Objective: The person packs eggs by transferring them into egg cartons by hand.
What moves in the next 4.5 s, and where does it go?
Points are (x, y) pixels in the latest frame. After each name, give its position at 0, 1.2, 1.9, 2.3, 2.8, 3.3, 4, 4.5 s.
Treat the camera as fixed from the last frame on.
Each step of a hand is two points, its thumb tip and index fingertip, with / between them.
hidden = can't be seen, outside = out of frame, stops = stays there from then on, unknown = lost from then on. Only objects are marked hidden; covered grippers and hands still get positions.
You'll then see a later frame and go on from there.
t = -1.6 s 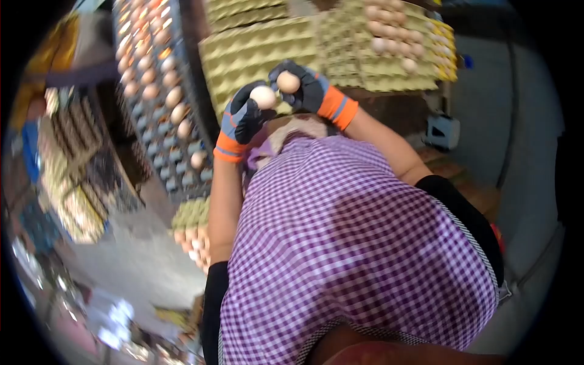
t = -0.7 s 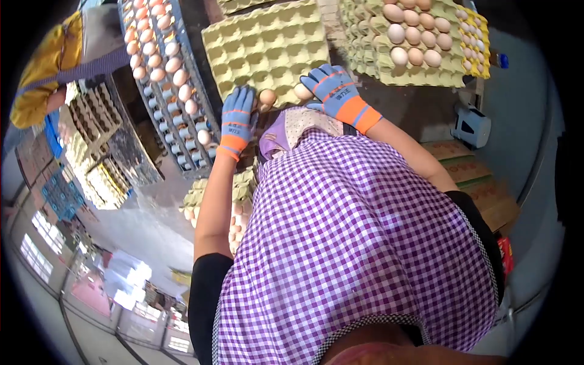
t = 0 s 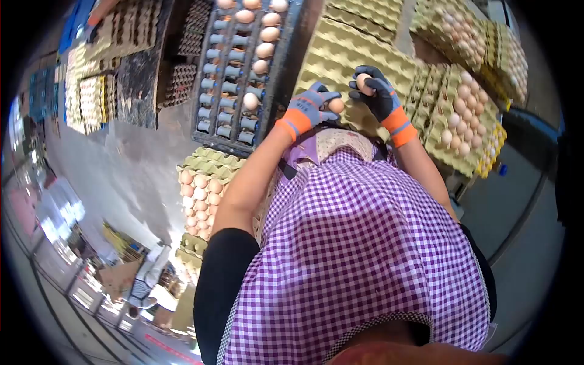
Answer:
green pulp egg tray: (358, 75) (373, 55) outside (384, 6) stops
pale egg: hidden (335, 32) (335, 32) (340, 29) (347, 25) (357, 50) (331, 79) hidden
cream egg: hidden hidden (354, 34) (358, 36) (364, 38) (369, 39) (339, 60) hidden
beige egg: hidden hidden (385, 51) (385, 51) (423, 75) (419, 92) hidden hidden
beige egg: hidden hidden (399, 60) (399, 60) (399, 60) (419, 71) (397, 71) (506, 130)
left hand: (333, 118)/(336, 96) (340, 73)/(329, 55) (316, 85)/(313, 74) (358, 39)/(366, 23) (354, 14)/(358, 14) (371, 40)/(376, 28) (339, 52)/(353, 61) (499, 130)/(503, 118)
right hand: (364, 79)/(358, 70) (378, 122)/(394, 78) (386, 1)/outside (393, 41)/(394, 27) (429, 62)/(424, 60) (429, 73)/(421, 65) (398, 80)/(401, 73) (502, 131)/(511, 133)

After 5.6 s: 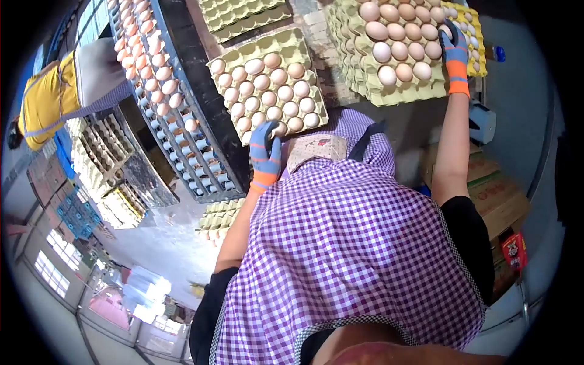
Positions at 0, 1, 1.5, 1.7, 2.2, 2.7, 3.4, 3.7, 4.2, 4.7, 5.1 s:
pale egg: (232, 95) (232, 95) (232, 95) (232, 95) (232, 95) (232, 95) (232, 95) (237, 96) (265, 94) hidden hidden
pinkish egg: (262, 82) (244, 119) (236, 139) (237, 138) (255, 109) (275, 80) stops
light brown egg: (279, 77) hidden hidden hidden (319, 92) hidden hidden hidden hidden hidden hidden
pale egg: (286, 93) (286, 93) (286, 93) (286, 94) (301, 79) (312, 79) (314, 79) (314, 79) (354, 104) hidden hidden
pale egg: (301, 89) (301, 89) (301, 89) (301, 89) (301, 89) (301, 89) (305, 94) (306, 93) (339, 98) (434, 64) (419, 68)
left hand: (278, 139)/(273, 123) (269, 86)/(268, 72) (225, 133)/(231, 126) (227, 131)/(230, 124) (275, 83)/(274, 76) (249, 132)/(243, 124) (208, 106)/(204, 101) (244, 94)/(225, 88) (266, 98)/(260, 86) (424, 69)/(430, 55) (366, 90)/(371, 68)
right hand: (439, 27)/(443, 14) (289, 79)/(273, 71) (288, 93)/(287, 82) (288, 96)/(284, 84) (307, 78)/(293, 70) (304, 98)/(300, 82) (306, 102)/(304, 82) (306, 102)/(305, 83) (338, 108)/(346, 86) (429, 69)/(441, 60) (434, 54)/(440, 43)

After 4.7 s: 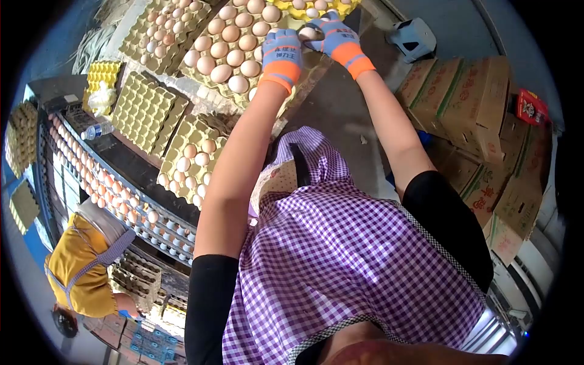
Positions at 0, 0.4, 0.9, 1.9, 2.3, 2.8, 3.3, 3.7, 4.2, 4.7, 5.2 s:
beige egg: (180, 184) (180, 184) (180, 184) (179, 182) (162, 185) (199, 222) (188, 230) (183, 225) stops
white egg: (183, 164) (183, 164) (183, 164) (183, 164) (177, 162) (167, 189) (161, 211) (158, 226) stops
brown egg: (190, 151) (190, 151) (190, 151) (206, 151) (196, 164) hidden hidden hidden hidden hidden hidden
brown egg: (209, 146) (209, 146) (209, 146) (192, 145) hidden hidden hidden hidden hidden hidden hidden
pale egg: (308, 34) (293, 53) hidden hidden hidden hidden hidden hidden hidden hidden hidden
beige egg: (207, 201) (207, 201) (207, 201) (207, 201) (207, 201) (207, 201) (207, 201) (207, 201) (193, 201) hidden hidden
left hand: (301, 48)/(294, 32) (256, 122)/(239, 102) (195, 201)/(179, 197) (164, 183)/(153, 176) (158, 195)/(154, 189) (195, 232)/(190, 228) (188, 238)/(181, 245) (193, 235)/(179, 237) (187, 205)/(182, 200) (206, 191)/(199, 188) (211, 183)/(205, 177)
right hand: (307, 43)/(312, 23) (291, 29)/(289, 13) (220, 147)/(209, 134) (177, 152)/(178, 145) (179, 172)/(172, 165) (176, 199)/(165, 194) (171, 236)/(160, 232) (159, 209)/(146, 202) (178, 184)/(172, 175) (209, 160)/(196, 152) (215, 150)/(201, 141)

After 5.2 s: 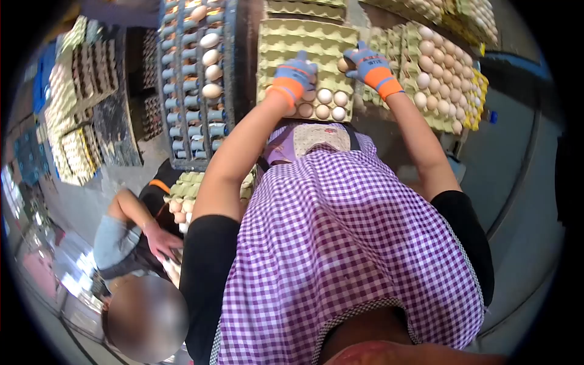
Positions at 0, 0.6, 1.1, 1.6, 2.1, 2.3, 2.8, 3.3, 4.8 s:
light brown egg: (309, 77) (273, 56) hidden hidden hidden hidden hidden hidden hidden
beige egg: (308, 95) (308, 95) (308, 95) (308, 95) (319, 92) (341, 100) hidden hidden hidden
pale egg: (325, 96) (325, 96) (325, 96) (325, 96) (330, 97) (332, 97) (338, 98) (331, 99) hidden
cream egg: (279, 94) (279, 94) (279, 94) (279, 94) (283, 93) (264, 82) hidden hidden hidden
left hand: (310, 81)/(311, 71) (274, 69)/(261, 59) (192, 87)/(172, 87) (256, 92)/(247, 76) (282, 92)/(285, 78) (260, 75)/(266, 70) (299, 101)/(300, 92) (298, 101)/(295, 91) (282, 116)/(286, 103)
right hand: (348, 72)/(346, 54) (294, 42)/(284, 22) (169, 47)/(163, 36) (296, 41)/(294, 26) (323, 97)/(320, 81) (333, 92)/(327, 86) (339, 107)/(335, 92) (336, 107)/(335, 94) (300, 118)/(294, 102)

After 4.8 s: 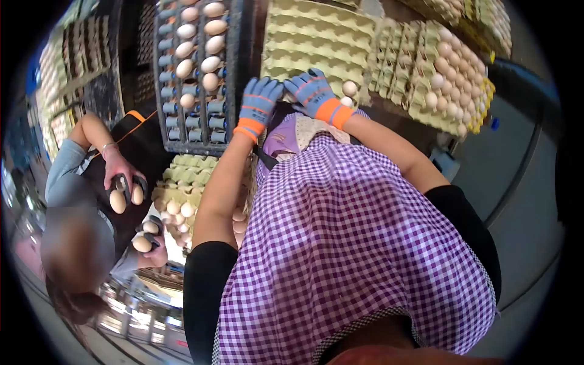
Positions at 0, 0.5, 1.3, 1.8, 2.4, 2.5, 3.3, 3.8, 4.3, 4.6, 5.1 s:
green pulp egg tray: (318, 51) (318, 51) (318, 51) (318, 51) (318, 51) (318, 51) (318, 51) (336, 25) outside outside outside
pale egg: hidden hidden (312, 86) (295, 113) hidden hidden hidden hidden hidden hidden hidden
beige egg: hidden (329, 98) (312, 65) (297, 88) (249, 100) (229, 110) (198, 93) hidden hidden hidden hidden
white egg: (346, 102) (346, 102) (346, 102) (346, 102) (343, 96) (307, 92) (191, 40) hidden hidden hidden hidden
left hand: (275, 99)/(281, 84) (320, 106)/(317, 87) (314, 72)/(318, 64) (298, 93)/(300, 78) (256, 106)/(242, 97) (236, 114)/(218, 106) (232, 90)/(213, 77) (301, 47)/(279, 21) (270, 27)/(244, 12) (274, 64)/(258, 47) (280, 24)/(279, 7)
right hand: (294, 102)/(289, 84) (350, 93)/(354, 77) (343, 76)/(336, 66) (354, 94)/(346, 78) (343, 106)/(341, 85) (309, 107)/(301, 82) (198, 54)/(182, 39) (333, 104)/(347, 53) outside outside (358, 31)/(364, 17)

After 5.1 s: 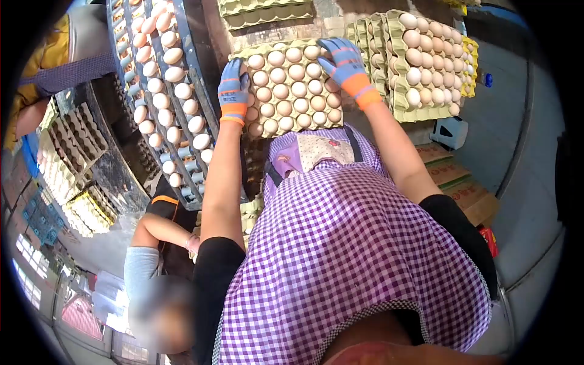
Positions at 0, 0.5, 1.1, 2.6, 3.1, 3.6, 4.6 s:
cream egg: (241, 68) (247, 90) (259, 94) (198, 147) hidden hidden hidden
pale egg: (294, 55) (292, 54) (346, 78) (213, 127) hidden hidden hidden
left hand: (247, 74)/(240, 59) (234, 96)/(239, 82) (245, 99)/(251, 87) (208, 151)/(192, 150) (201, 163)/(184, 165) (241, 149)/(223, 142) (285, 78)/(281, 65)
right hand: (318, 58)/(319, 41) (297, 59)/(290, 44) (353, 65)/(340, 63) (219, 135)/(204, 118) (189, 157)/(173, 149) (262, 132)/(255, 123) (328, 75)/(331, 61)

